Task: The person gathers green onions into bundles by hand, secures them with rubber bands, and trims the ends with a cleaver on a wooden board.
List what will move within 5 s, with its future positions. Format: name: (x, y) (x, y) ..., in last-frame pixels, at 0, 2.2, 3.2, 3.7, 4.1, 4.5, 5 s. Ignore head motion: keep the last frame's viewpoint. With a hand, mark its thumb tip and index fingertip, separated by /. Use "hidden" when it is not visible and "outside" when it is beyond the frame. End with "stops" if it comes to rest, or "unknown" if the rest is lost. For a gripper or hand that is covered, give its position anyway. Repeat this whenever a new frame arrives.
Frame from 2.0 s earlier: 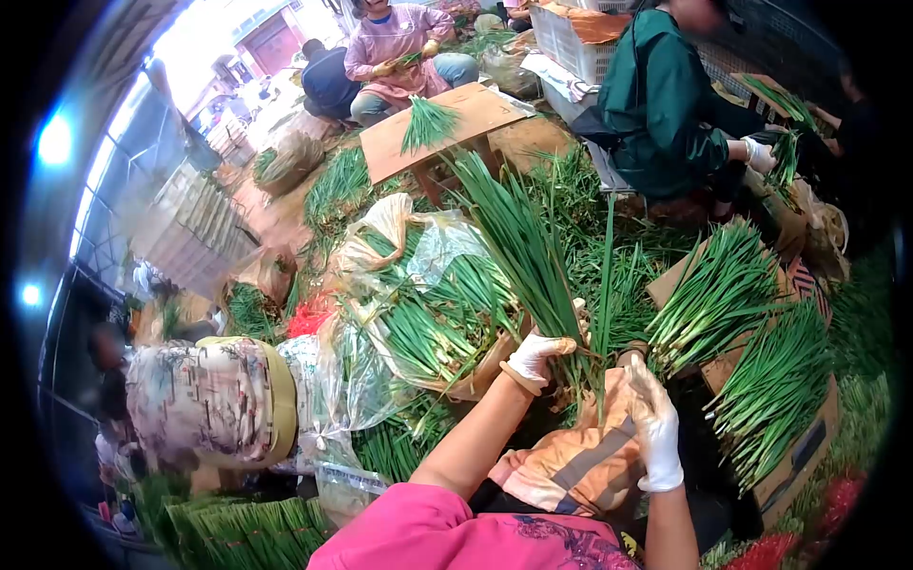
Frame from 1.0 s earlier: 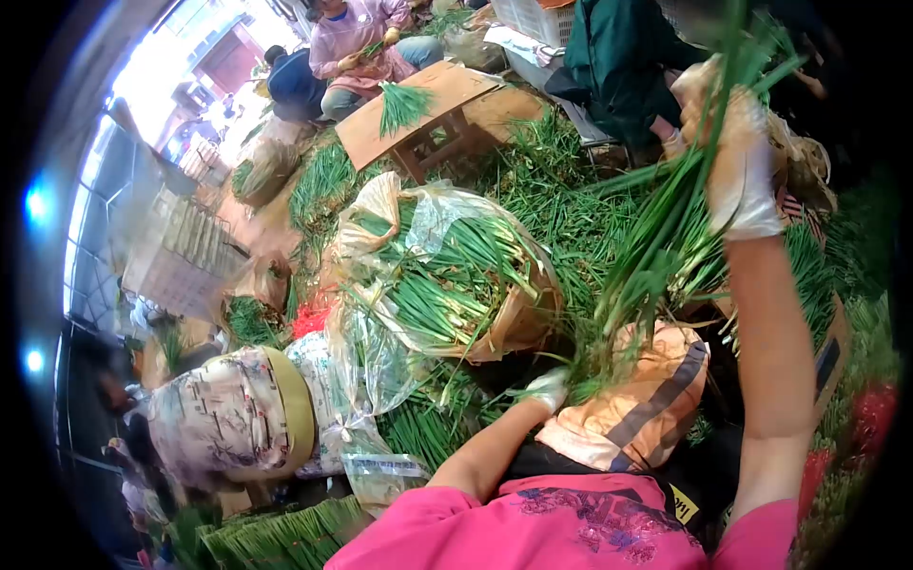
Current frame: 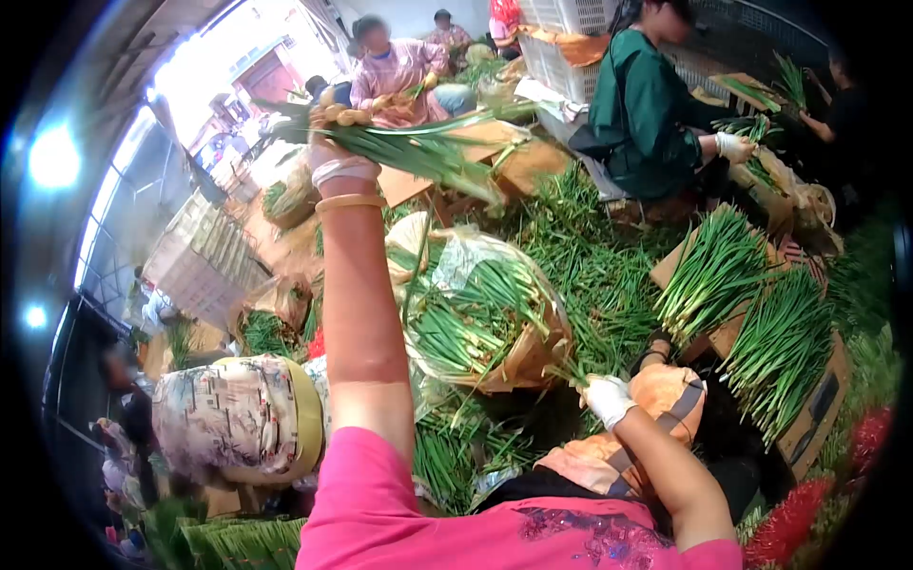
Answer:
handful of green onions: (399, 147) (593, 395) (633, 425) (644, 467) (610, 424) (626, 417) (616, 412)
left hand: (317, 107)/(325, 90) (600, 346)/(625, 346) (626, 463)/(640, 436) (632, 508)/(655, 469) (607, 462)/(622, 425) (622, 452)/(630, 417) (613, 448)/(624, 414)
right hand: (577, 381)/(581, 392) (583, 459)/(567, 430) (694, 443)/(687, 453) (720, 477)/(745, 458) (793, 448)/(791, 449) (693, 447)/(708, 424) (709, 444)/(701, 431)

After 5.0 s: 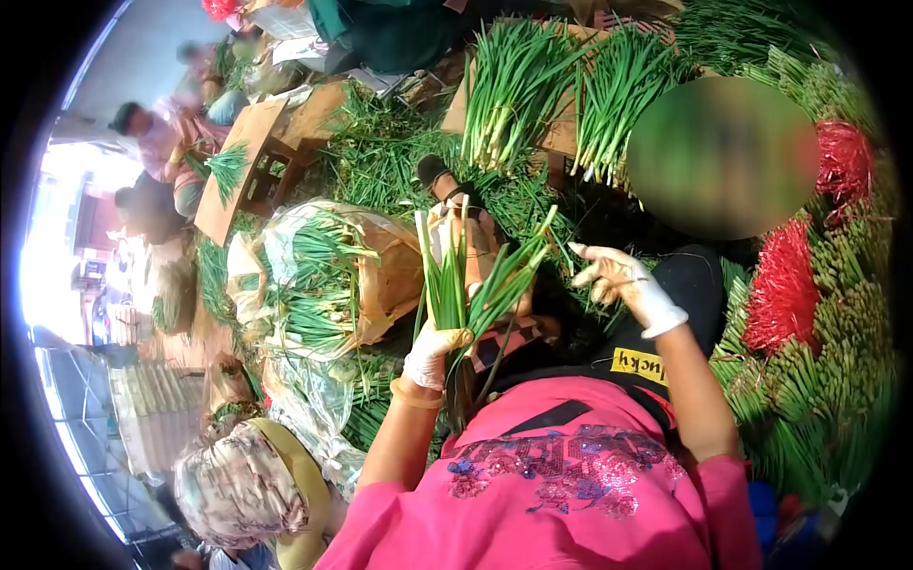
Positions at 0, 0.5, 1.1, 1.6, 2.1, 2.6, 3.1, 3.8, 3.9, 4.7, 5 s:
handful of green onions: (454, 296) (515, 311) (510, 305) (486, 298) (475, 280) (509, 285) (552, 289) (574, 301) (577, 300) (673, 260) (709, 228)
left hand: (469, 338)/(474, 289) (527, 346)/(537, 287) (517, 344)/(528, 291) (491, 327)/(506, 291) (494, 306)/(498, 268) (528, 318)/(526, 280) (544, 306)/(556, 291) (559, 300)/(567, 297) (559, 296)/(567, 294) (505, 317)/(512, 328) (478, 335)/(483, 331)
right hand: (599, 262)/(583, 252) (659, 224)/(648, 224) (565, 277)/(554, 258) (539, 244)/(549, 201) (572, 279)/(561, 247) (592, 247)/(581, 256) (601, 247)/(585, 252) (588, 239)/(577, 241) (594, 234)/(583, 235) (776, 153)/(757, 139) (831, 154)/(824, 148)

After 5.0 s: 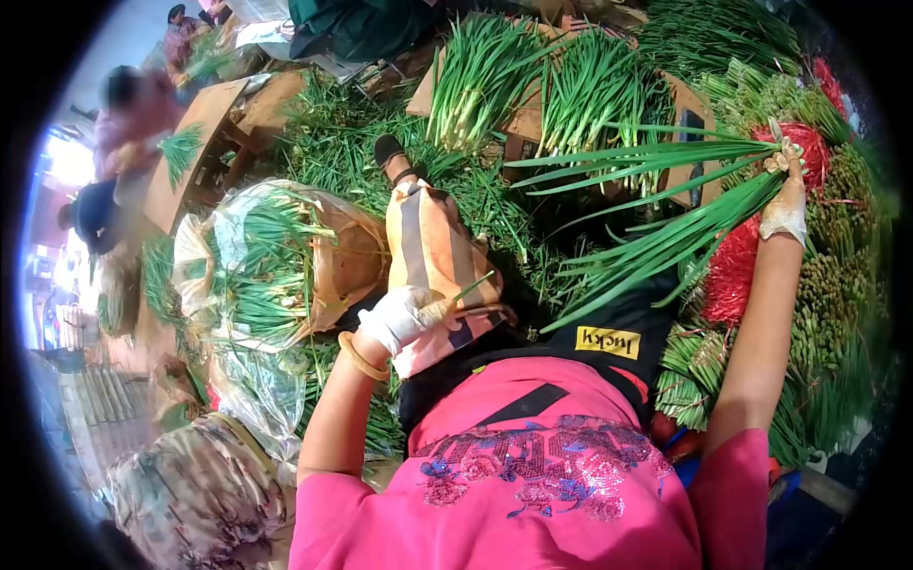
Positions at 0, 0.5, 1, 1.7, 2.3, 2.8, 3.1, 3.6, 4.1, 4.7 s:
handful of green onions: (671, 207) (761, 49) hidden hidden hidden hidden hidden hidden hidden hidden
single green onion stalk: hidden hidden hidden (675, 137) (671, 87) (766, 107) (754, 98) (825, 181) (787, 179) hidden
left hand: (448, 308)/(451, 305) (487, 278)/(495, 238) (555, 129)/(549, 115) (617, 109)/(616, 69) (615, 104)/(634, 80) (628, 124)/(636, 99) (644, 110)/(675, 75) (676, 191)/(701, 187) (753, 250)/(749, 225) (608, 136)/(620, 137)

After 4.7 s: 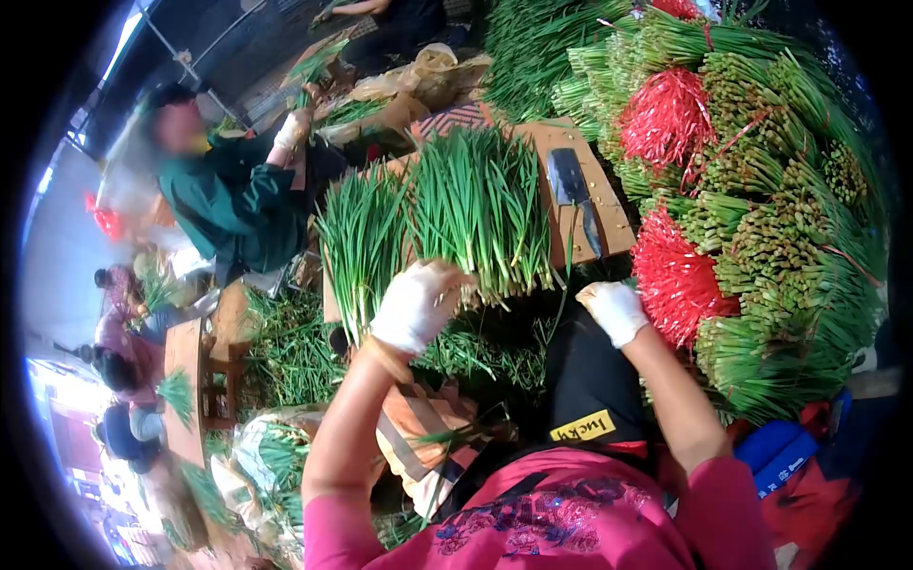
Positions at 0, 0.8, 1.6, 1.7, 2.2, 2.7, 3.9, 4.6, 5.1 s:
large bundle of green onions: (481, 211) (481, 211) (481, 211) (481, 211) (481, 211) (481, 211) (481, 211) (481, 211) (460, 191)
red tie band: hidden hidden hidden hidden (650, 176) (569, 367) hidden (553, 218) (457, 223)
left hand: (457, 298)/(469, 287) (524, 257)/(540, 237) (622, 166)/(622, 159) (636, 160)/(635, 156) (648, 187)/(644, 188) (549, 369)/(549, 371) (418, 283)/(418, 279) (417, 249)/(419, 247) (458, 226)/(453, 225)
right hand: (581, 298)/(587, 298) (533, 314)/(540, 268) (642, 422)/(651, 376) (644, 419)/(650, 375) (665, 411)/(664, 386) (610, 352)/(606, 351) (556, 247)/(556, 247) (557, 209)/(561, 210) (461, 220)/(462, 213)

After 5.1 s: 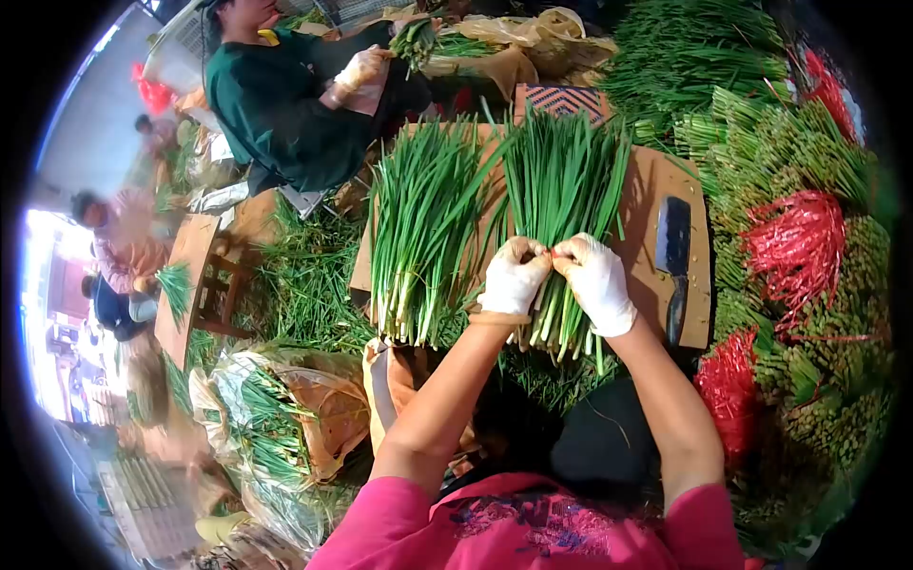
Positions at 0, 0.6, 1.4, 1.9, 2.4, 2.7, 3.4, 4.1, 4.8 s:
large bundle of green onions: (565, 211) (536, 206) (537, 210) (536, 229) (555, 225) (552, 225) (549, 224) (605, 235) (588, 215)
red tie band: (549, 255) (492, 257) (498, 262) (527, 260) (560, 265) (554, 265) (553, 265) (551, 291) (556, 283)
left hand: (547, 255)/(542, 250) (484, 260)/(482, 256) (494, 264)/(485, 251) (498, 263)/(491, 259) (523, 264)/(519, 262) (516, 262)/(514, 261) (512, 265)/(508, 263) (538, 264)/(535, 260) (549, 251)/(544, 248)
right hand: (557, 257)/(562, 250) (507, 251)/(509, 251) (512, 253)/(514, 252) (553, 266)/(571, 276) (575, 316)/(593, 322) (571, 303)/(582, 318) (612, 197)/(608, 207) (599, 310)/(595, 313) (589, 279)/(591, 243)

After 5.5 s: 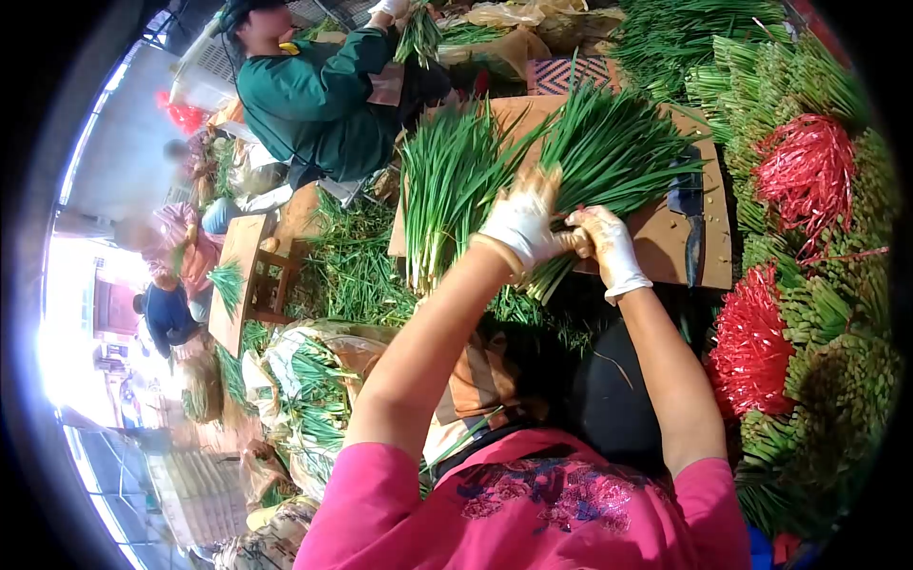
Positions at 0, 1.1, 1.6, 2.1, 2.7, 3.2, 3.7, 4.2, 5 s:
large bundle of green onions: (596, 171) (627, 204) (611, 94) (582, 107) (579, 106) (577, 171) (584, 172) (575, 144) (596, 168)
red tie band: (576, 214) (612, 254) (614, 204) (587, 203) (557, 203) (562, 224) (567, 210) (542, 191) (574, 234)
left hand: (569, 231)/(555, 168) (581, 232)/(557, 203) (613, 156)/(584, 106) (583, 191)/(570, 130) (564, 109)/(555, 102) (574, 248)/(532, 184) (530, 218)/(532, 206) (543, 262)/(516, 182) (563, 246)/(526, 171)
right hand: (583, 212)/(577, 222) (654, 264)/(649, 272) (672, 141)/(664, 140) (616, 162)/(612, 148) (626, 171)/(614, 168) (594, 238)/(596, 240) (612, 211)/(607, 217) (567, 173)/(563, 183) (596, 261)/(597, 252)

